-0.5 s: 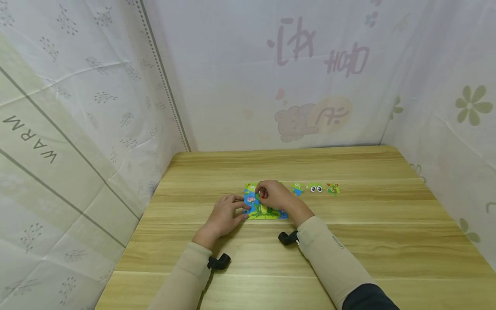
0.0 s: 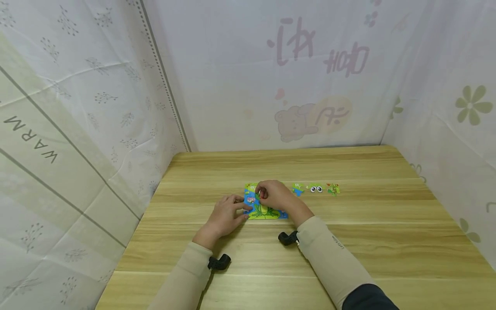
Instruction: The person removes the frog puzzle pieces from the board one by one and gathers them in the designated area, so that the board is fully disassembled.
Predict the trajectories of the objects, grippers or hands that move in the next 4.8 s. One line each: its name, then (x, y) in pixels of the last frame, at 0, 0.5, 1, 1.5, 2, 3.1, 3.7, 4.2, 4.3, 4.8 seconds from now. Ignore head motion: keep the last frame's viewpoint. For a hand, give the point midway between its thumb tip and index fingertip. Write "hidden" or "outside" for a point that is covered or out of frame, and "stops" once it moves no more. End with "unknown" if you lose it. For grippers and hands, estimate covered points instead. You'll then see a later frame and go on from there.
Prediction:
blue puzzle piece with pink lotus: (252, 199) (253, 198) (253, 198) (256, 196) (265, 193) (292, 199) (297, 203) stops
right hand: (253, 198) (254, 197) (253, 197) (256, 196) (265, 193) (294, 199) (299, 202) stops

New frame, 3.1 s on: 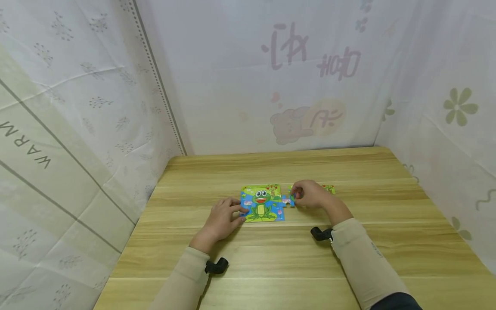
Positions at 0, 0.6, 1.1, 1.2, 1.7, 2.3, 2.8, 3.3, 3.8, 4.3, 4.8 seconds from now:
right hand: (290, 201) (295, 204) (298, 205) (298, 205) (298, 205) (297, 202) (285, 199) (273, 201) (261, 201) stops

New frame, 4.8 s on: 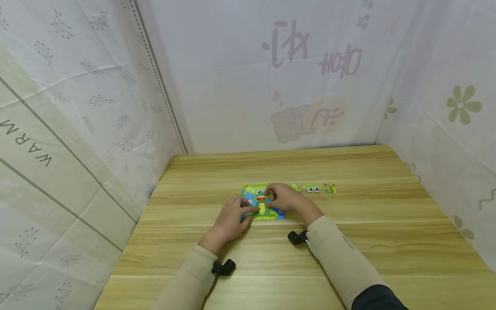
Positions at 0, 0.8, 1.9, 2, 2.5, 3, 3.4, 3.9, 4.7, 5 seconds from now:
frog mouth and belly puzzle piece: (262, 201) (262, 202) (263, 201) (264, 201) (273, 200) (287, 200) (299, 201) (308, 202) (315, 204) (315, 204)
right hand: (260, 202) (261, 197) (263, 198) (263, 198) (272, 198) (285, 197) (297, 198) (307, 200) (315, 202) (315, 202)

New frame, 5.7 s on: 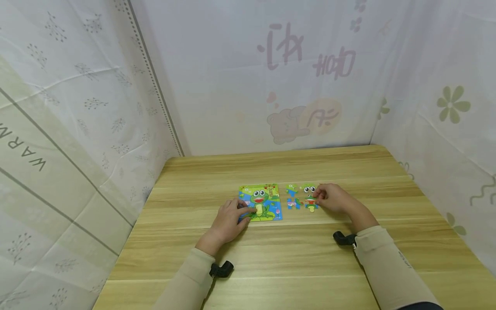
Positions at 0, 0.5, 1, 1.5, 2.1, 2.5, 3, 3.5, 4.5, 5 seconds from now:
left hand: (248, 216) (248, 216) (248, 216) (249, 216) (254, 216) (261, 217) stops
right hand: (311, 201) (309, 200) (291, 195) (273, 199) (269, 202) (269, 202) (269, 203) (269, 200) stops

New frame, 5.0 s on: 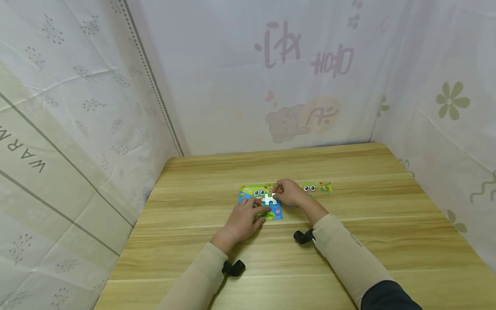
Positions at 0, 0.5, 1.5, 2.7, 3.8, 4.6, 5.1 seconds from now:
blue and green puzzle piece: (269, 199) (272, 199) (296, 194) (322, 197) (329, 202) stops
left hand: (264, 215) (263, 216) (257, 212) (237, 214) stops
right hand: (268, 196) (270, 194) (296, 192) (323, 194) (329, 199) (328, 197) (316, 196)

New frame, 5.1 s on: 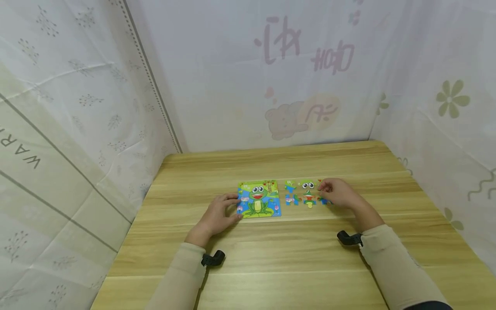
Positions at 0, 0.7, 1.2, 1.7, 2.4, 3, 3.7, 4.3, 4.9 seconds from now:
right hand: (315, 194) (283, 192) (263, 199) (251, 206) (245, 210) (245, 210) (245, 207) stops

